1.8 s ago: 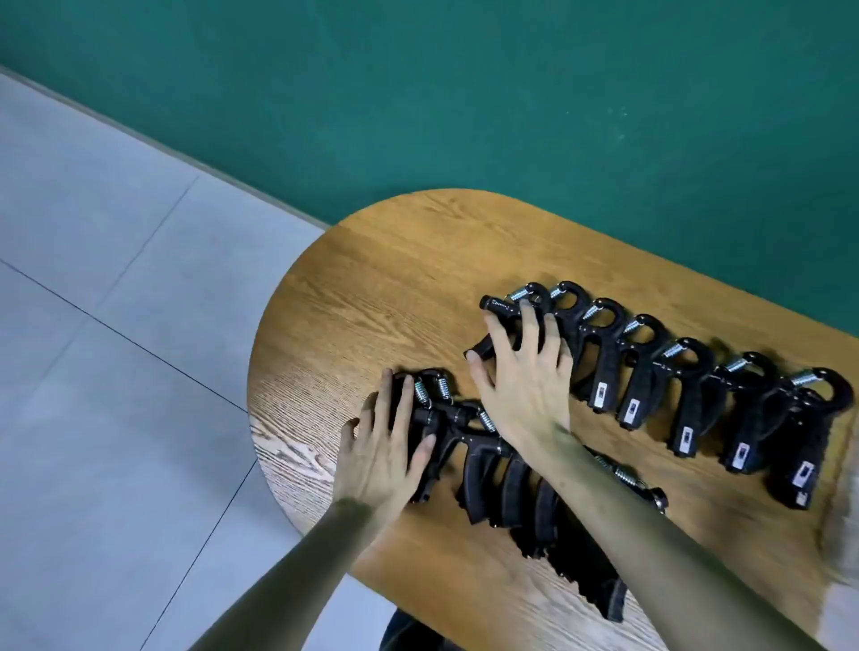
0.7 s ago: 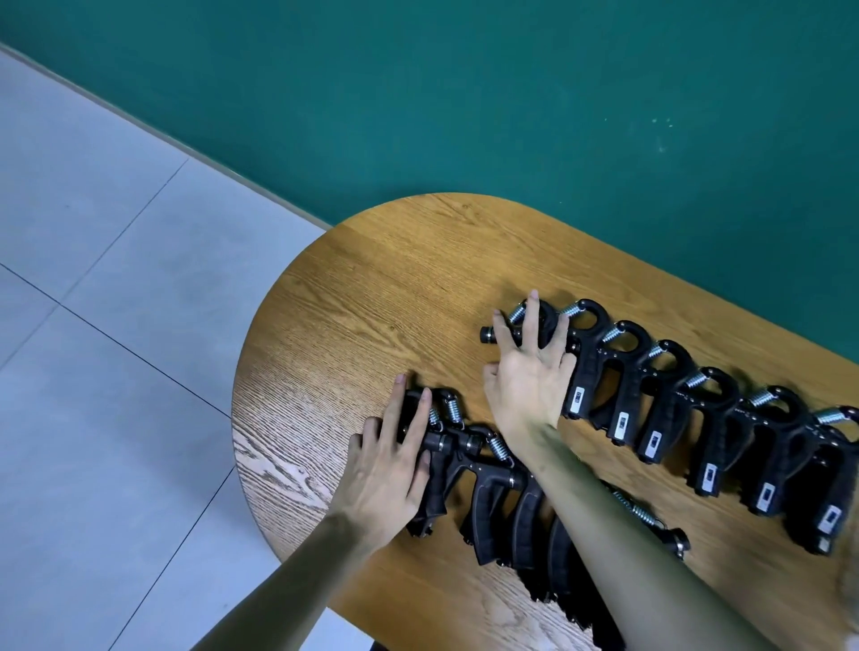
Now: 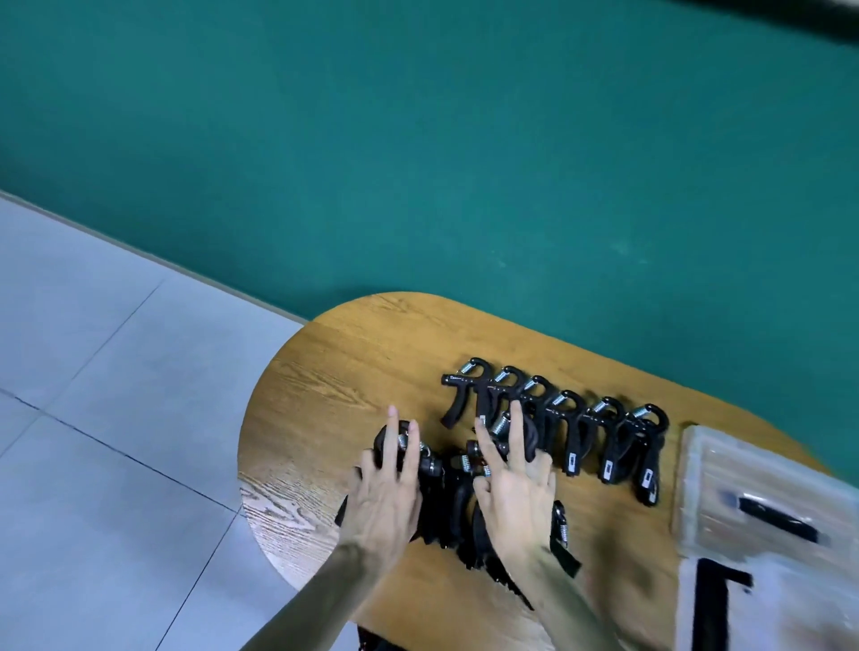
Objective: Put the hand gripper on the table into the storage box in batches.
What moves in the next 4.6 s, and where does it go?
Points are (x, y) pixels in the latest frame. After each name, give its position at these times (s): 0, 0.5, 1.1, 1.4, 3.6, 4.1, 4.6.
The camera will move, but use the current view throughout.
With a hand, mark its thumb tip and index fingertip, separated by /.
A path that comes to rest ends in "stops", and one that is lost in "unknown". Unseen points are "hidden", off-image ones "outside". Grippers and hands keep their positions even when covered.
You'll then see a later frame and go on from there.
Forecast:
black hand gripper: (511, 459) (742, 600) outside outside hidden outside outside
black hand gripper: (391, 475) (613, 559) outside outside hidden (752, 648) (752, 648)
left hand: (399, 485)/(404, 415) (617, 565)/(641, 487) outside outside unknown
right hand: (494, 486)/(485, 423) (704, 621)/(725, 539) outside outside unknown

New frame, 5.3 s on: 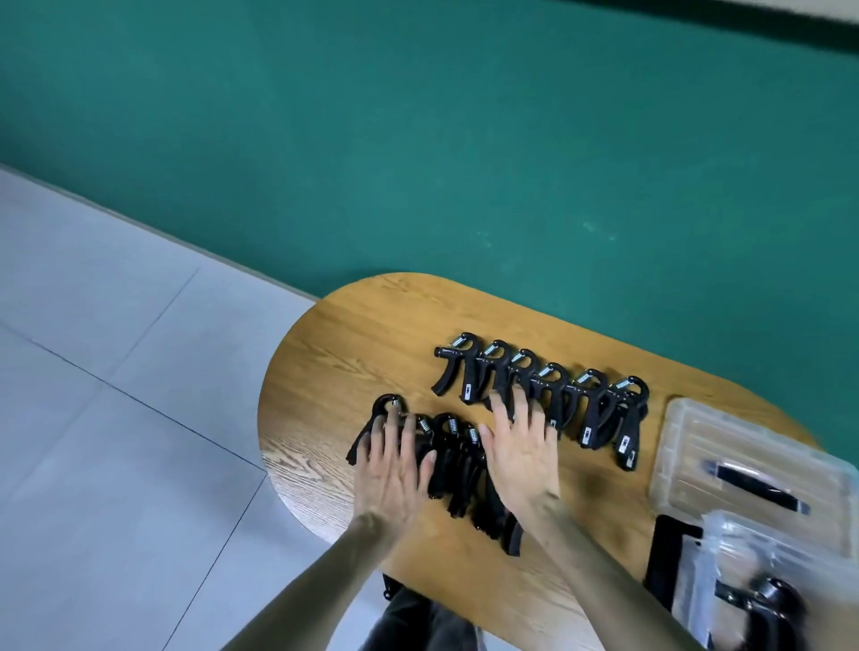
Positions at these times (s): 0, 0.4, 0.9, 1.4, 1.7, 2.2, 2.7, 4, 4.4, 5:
black hand gripper: (459, 364) (459, 364) (464, 362) (460, 364) (482, 387) (599, 461) (820, 603) hidden hidden (783, 625)
black hand gripper: (381, 432) (381, 432) (389, 428) (383, 426) (386, 403) (502, 446) (707, 554) hidden hidden (715, 589)
left hand: (433, 449)/(409, 406) (412, 439)/(392, 403) (405, 431)/(389, 395) (394, 432)/(383, 388) (401, 406)/(389, 359) (520, 463)/(520, 402) (722, 574)/(741, 506) unknown
right hand: (486, 428)/(501, 400) (444, 391)/(463, 353) (433, 378)/(447, 340) (454, 382)/(444, 340) (467, 405)/(460, 354) (573, 488)/(589, 420) (786, 620)/(847, 559) unknown

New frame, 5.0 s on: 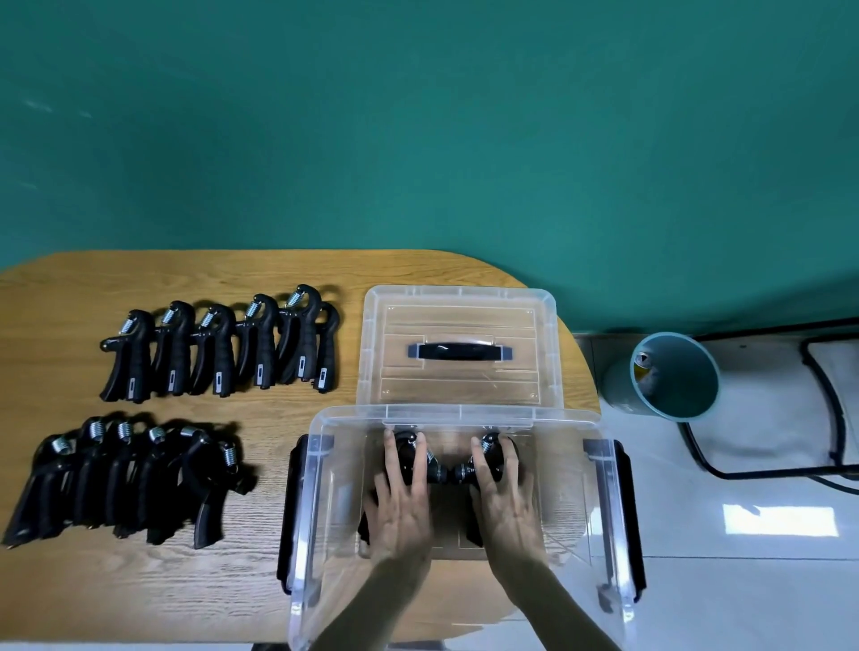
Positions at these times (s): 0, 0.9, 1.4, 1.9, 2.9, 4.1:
black hand gripper: (407, 479) (402, 478) (354, 510) (354, 510) hidden hidden
black hand gripper: (130, 354) (130, 354) (130, 354) (130, 354) (130, 354) (84, 388)
black hand gripper: (44, 485) (44, 485) (44, 485) (44, 485) (32, 487) outside
left hand: (409, 492)/(414, 437) (440, 511)/(418, 469) (294, 488)/(302, 436) outside (65, 473)/(42, 440) (18, 472)/outside
right hand: (472, 480)/(475, 443) (462, 506)/(475, 452) (352, 487)/(366, 445) outside/(55, 418) (92, 377)/(117, 339) (86, 414)/(62, 368)

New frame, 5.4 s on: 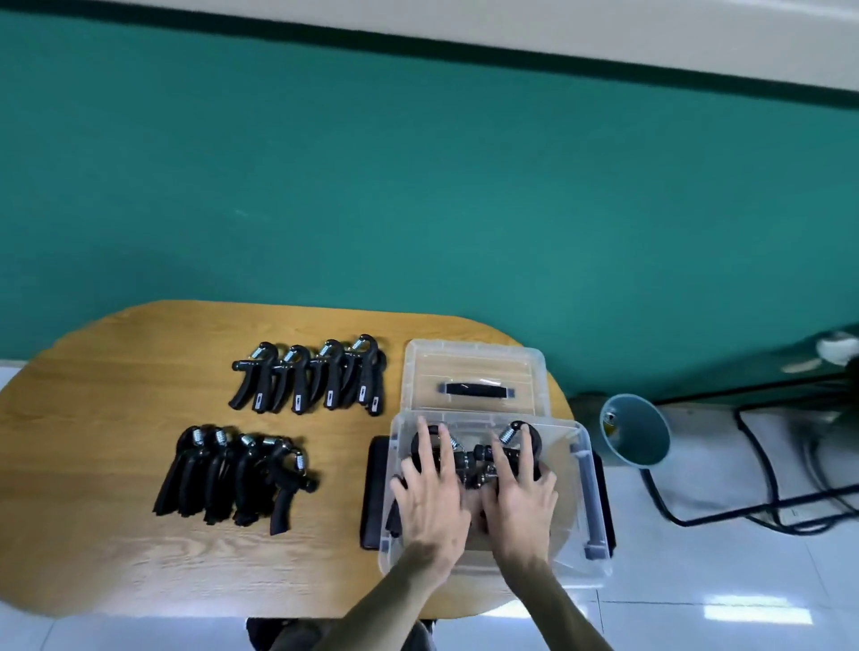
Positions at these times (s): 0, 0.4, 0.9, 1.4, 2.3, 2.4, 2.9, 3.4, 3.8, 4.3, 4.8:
black hand gripper: (513, 464) (511, 483) (502, 482) (501, 481) (510, 483) stops
black hand gripper: (184, 468) (184, 468) (184, 468) (184, 468) (184, 468) (184, 468) (184, 468) (184, 468) (184, 468) (180, 461) (166, 456)
left hand: (452, 493)/(432, 423) (458, 493)/(447, 441) (450, 492)/(447, 440) (462, 482)/(448, 439) (424, 466)/(407, 437) (399, 457)/(382, 423) (226, 448)/(216, 414) (159, 471)/(151, 445) (189, 458)/(170, 431) (189, 475)/(170, 430) (174, 467)/(165, 419)
right hand: (490, 498)/(496, 443) (496, 503)/(501, 457) (506, 508)/(496, 452) (512, 520)/(498, 450) (451, 455)/(453, 431) (425, 444)/(429, 419) (270, 430)/(284, 393) (216, 413)/(230, 380) (214, 385)/(232, 355) (225, 396)/(233, 356) (260, 390)/(227, 355)

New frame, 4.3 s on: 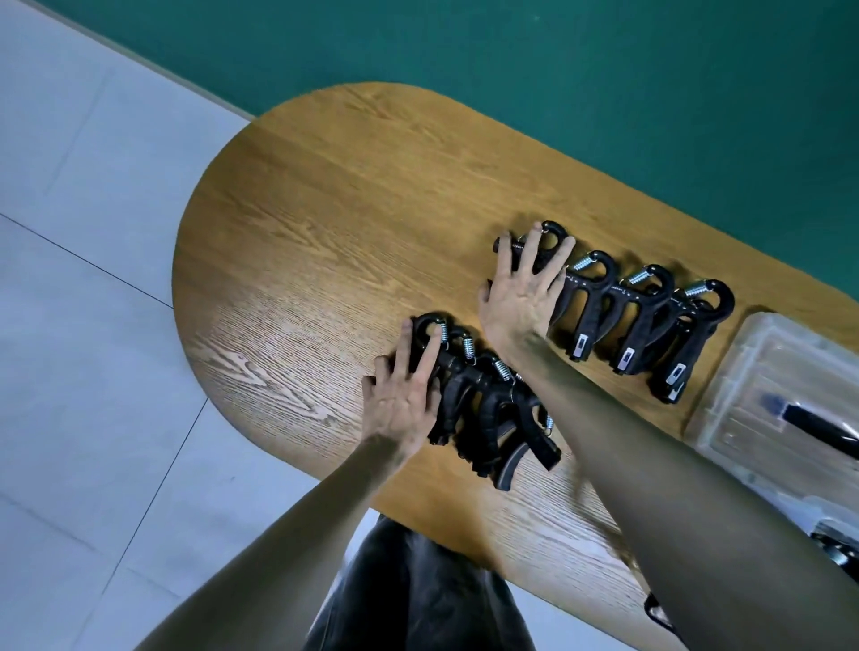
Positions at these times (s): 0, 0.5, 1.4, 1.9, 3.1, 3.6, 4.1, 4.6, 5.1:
black hand gripper: (534, 266) (534, 277) (695, 460) outside (829, 592) (831, 595) (840, 594) stops
black hand gripper: (424, 362) (416, 356) (545, 419) (851, 622) (769, 569) stops
left hand: (430, 383)/(430, 325) (422, 372)/(432, 312) (558, 451)/(618, 384) outside (795, 594)/(837, 548) (776, 600)/(845, 548) (790, 600)/(839, 547) outside (742, 611)/(717, 501)
right hand: (483, 288)/(512, 235) (540, 308)/(517, 237) (649, 491)/(692, 414) outside (829, 626)/outside (807, 615)/outside (835, 620)/outside outside outside

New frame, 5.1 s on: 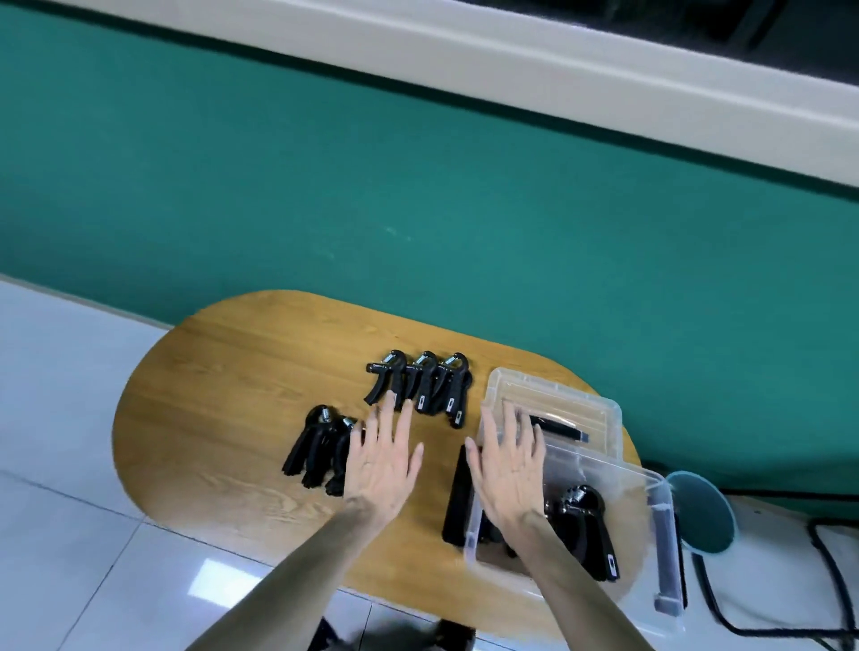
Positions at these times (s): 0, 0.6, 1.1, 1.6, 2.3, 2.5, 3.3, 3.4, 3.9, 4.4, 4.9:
black hand gripper: (389, 377) (389, 377) (389, 377) (397, 378) (396, 390) (404, 404) (595, 500) (613, 514) (609, 522) (598, 523) (599, 521)
black hand gripper: (311, 440) (311, 440) (311, 440) (324, 434) (302, 412) (311, 416) (511, 472) (535, 487) (548, 498) (538, 503) (536, 501)
left hand: (417, 438)/(402, 398) (332, 453)/(314, 417) (338, 431)/(325, 405) (334, 439)/(325, 404) (313, 431)/(309, 376) (325, 437)/(320, 377) (517, 492)/(530, 429) (541, 507)/(549, 446) (551, 518)/(558, 461) (539, 527)/(545, 469) (556, 508)/(541, 468)
right hand: (474, 438)/(489, 411) (392, 421)/(406, 394) (367, 380)/(380, 359) (388, 387)/(384, 353) (387, 400)/(382, 369) (393, 415)/(390, 379) (573, 519)/(577, 468) (591, 533)/(595, 481) (593, 537)/(598, 491) (588, 536)/(593, 506) (584, 521)/(594, 494)

